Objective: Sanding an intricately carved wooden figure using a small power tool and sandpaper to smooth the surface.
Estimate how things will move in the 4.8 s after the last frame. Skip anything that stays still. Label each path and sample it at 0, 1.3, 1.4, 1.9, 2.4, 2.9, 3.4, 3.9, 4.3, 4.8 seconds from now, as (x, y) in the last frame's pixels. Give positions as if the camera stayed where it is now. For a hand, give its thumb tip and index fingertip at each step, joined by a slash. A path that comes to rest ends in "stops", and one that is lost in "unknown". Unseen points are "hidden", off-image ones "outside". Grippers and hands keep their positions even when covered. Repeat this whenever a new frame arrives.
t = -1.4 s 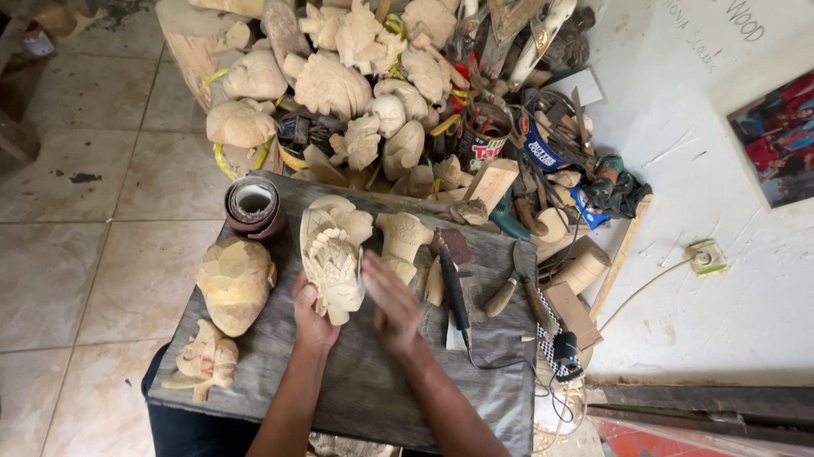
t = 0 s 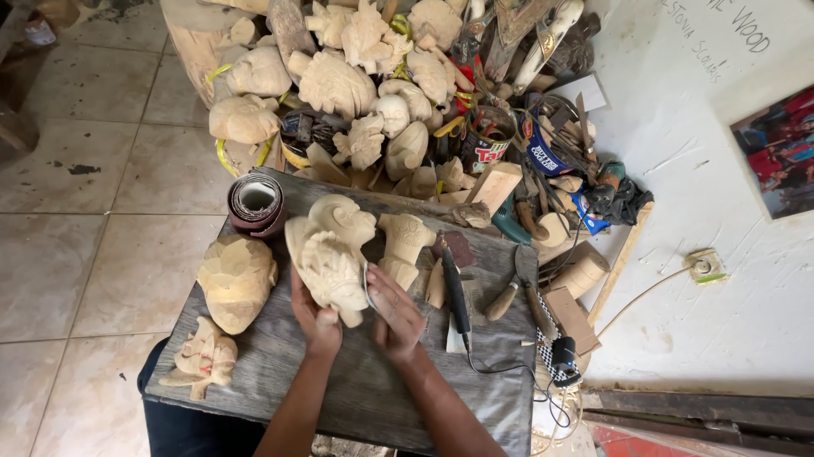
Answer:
ornate carved wooden head: (331, 270) (337, 273) (355, 277) (384, 227) (382, 234) (377, 232) stops
small folded white-blue sandpaper: (366, 284) (373, 286) (390, 282) (391, 251) (393, 219) (387, 227) (385, 229) (388, 220) (375, 231) (381, 217)
left hand: (340, 306)/(296, 248) (330, 295)/(303, 245) (351, 301)/(306, 231) (405, 264)/(351, 198) (390, 273)/(354, 202) (381, 266)/(349, 196) stops
right hand: (374, 304)/(366, 292) (379, 298)/(369, 288) (394, 297)/(388, 285) (420, 262)/(413, 250) (387, 264)/(375, 237) (407, 261)/(372, 250) (426, 249)/(376, 234) (428, 241)/(383, 229) (420, 243)/(371, 238) (422, 238)/(374, 232)

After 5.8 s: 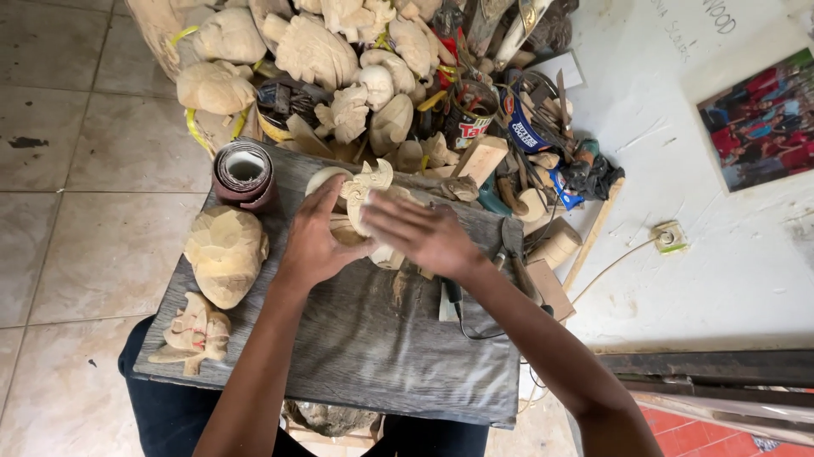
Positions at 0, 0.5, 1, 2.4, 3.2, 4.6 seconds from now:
small folded white-blue sandpaper: (369, 207) (380, 192) (376, 194) (378, 184) (365, 209) (363, 215)
right hand: (407, 230)/(365, 223) (412, 213)/(373, 205) (420, 215)/(370, 208) (414, 212)/(372, 201) (405, 231)/(359, 224) (398, 236)/(360, 232)

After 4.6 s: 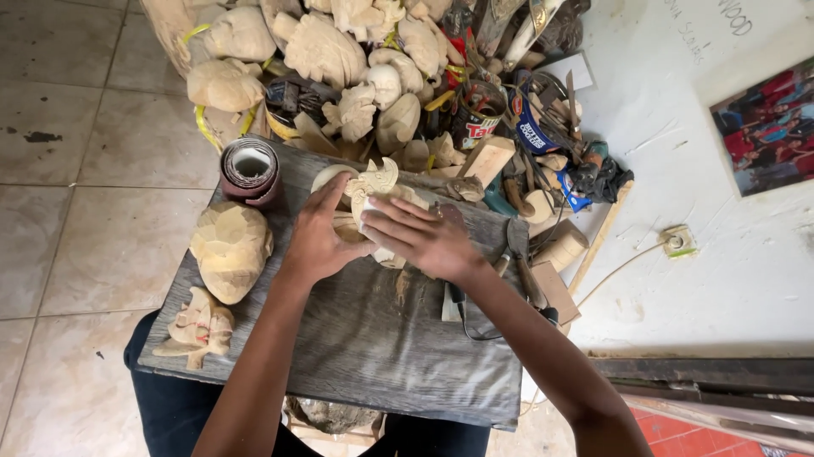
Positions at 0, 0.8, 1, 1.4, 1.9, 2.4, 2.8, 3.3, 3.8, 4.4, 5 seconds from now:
small folded white-blue sandpaper: (369, 213) (387, 175) (377, 206) (393, 182) (379, 202) (388, 174) (365, 219) (384, 197) (386, 201) (380, 209) (382, 200)
left hand: (378, 240)/(351, 174) (383, 240)/(348, 172) (381, 239)/(348, 173) (384, 239)/(348, 172) (383, 240)/(350, 173) (386, 241)/(350, 174) (377, 239)/(352, 173) (384, 237)/(352, 173) (389, 238)/(351, 173) (393, 268)/(351, 178) (390, 271)/(353, 177)
right hand: (404, 235)/(366, 231) (428, 202)/(374, 190) (426, 219)/(374, 215) (433, 201)/(390, 191) (423, 217)/(378, 213) (421, 204)/(384, 192) (399, 230)/(362, 229) (419, 218)/(379, 209) (410, 218)/(386, 213) (411, 223)/(377, 218) (427, 219)/(381, 212)

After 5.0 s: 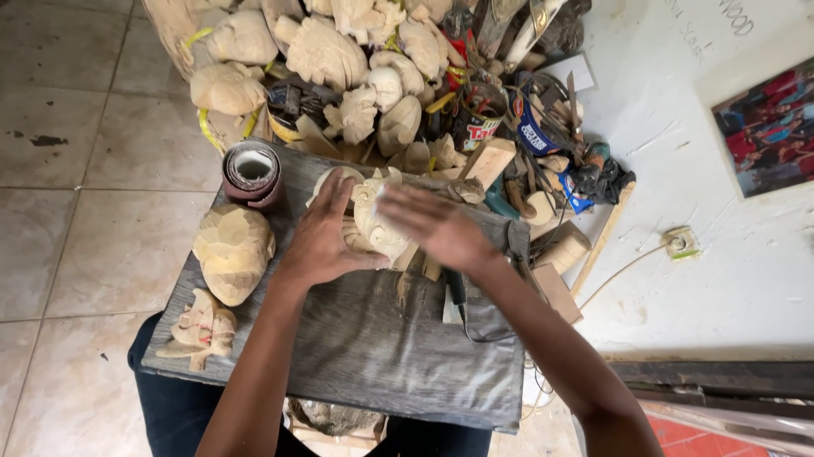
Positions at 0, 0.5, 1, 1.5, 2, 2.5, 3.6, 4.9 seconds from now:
small folded white-blue sandpaper: (382, 203) (371, 209) (375, 187) (361, 197) (348, 212) (355, 200) (385, 195) (393, 186)
right hand: (426, 222)/(380, 215) (408, 224)/(368, 214) (412, 204)/(377, 199) (405, 212)/(365, 210) (389, 226)/(347, 228) (395, 204)/(355, 205) (417, 209)/(386, 202) (419, 202)/(388, 190)

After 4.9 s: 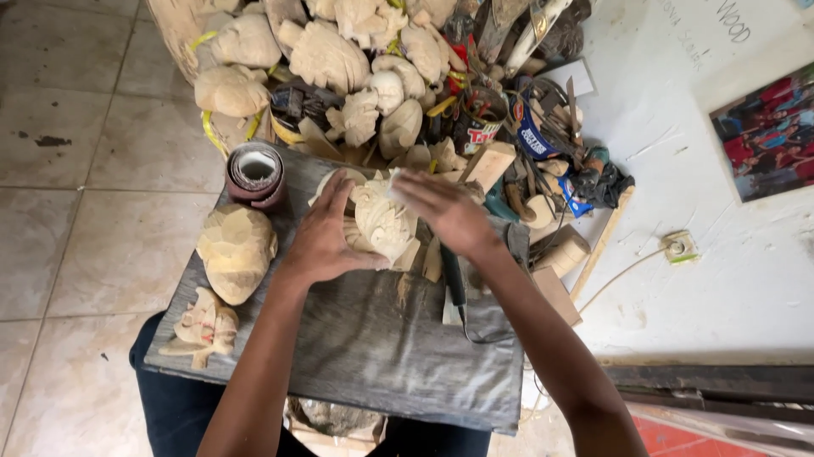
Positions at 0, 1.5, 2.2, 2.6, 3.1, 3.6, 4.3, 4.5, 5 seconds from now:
small folded white-blue sandpaper: (394, 185) (374, 234) (394, 214) (407, 202) (378, 230) (385, 243) (401, 249) (390, 229) (394, 224)
left hand: (389, 271)/(354, 184) (388, 276)/(354, 183) (388, 276)/(353, 183) (387, 277)/(354, 184) (386, 277)/(353, 186) (383, 279)/(354, 187) (385, 278)/(354, 184) (384, 281)/(355, 185) (383, 289)/(354, 184)
right hand: (420, 202)/(390, 189) (398, 249)/(373, 244) (421, 225)/(392, 217) (429, 214)/(406, 203) (411, 235)/(377, 233) (398, 269)/(378, 260) (414, 261)/(395, 249) (411, 248)/(388, 239) (413, 245)/(392, 234)

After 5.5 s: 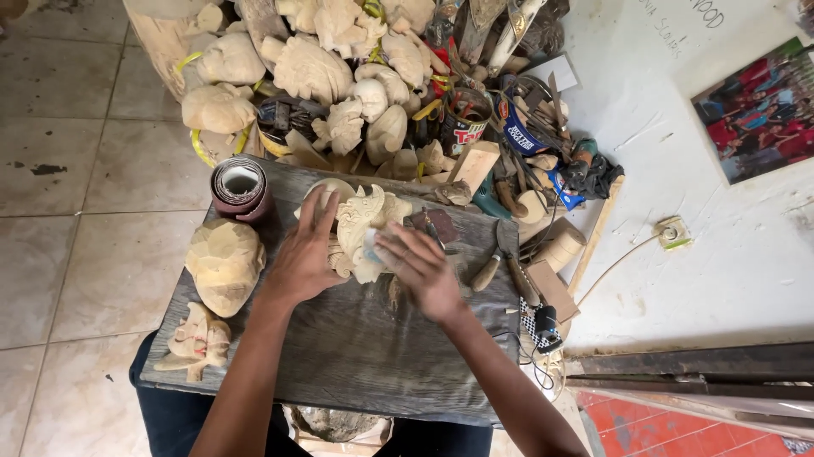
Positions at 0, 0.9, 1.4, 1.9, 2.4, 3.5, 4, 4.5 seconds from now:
small folded white-blue sandpaper: (375, 245) (399, 216) (380, 234) (404, 220) (390, 232) (388, 222) (360, 258) (357, 295)
left hand: (350, 285)/(336, 195) (351, 283)/(345, 207) (352, 284)/(345, 207) (350, 285)/(345, 207) (350, 285)/(347, 208) stops
right hand: (394, 260)/(377, 250) (414, 233)/(404, 220) (401, 251)/(381, 244) (426, 235)/(409, 222) (406, 245)/(386, 237) (413, 226)/(390, 219) (383, 259)/(359, 256) (378, 300)/(358, 297)

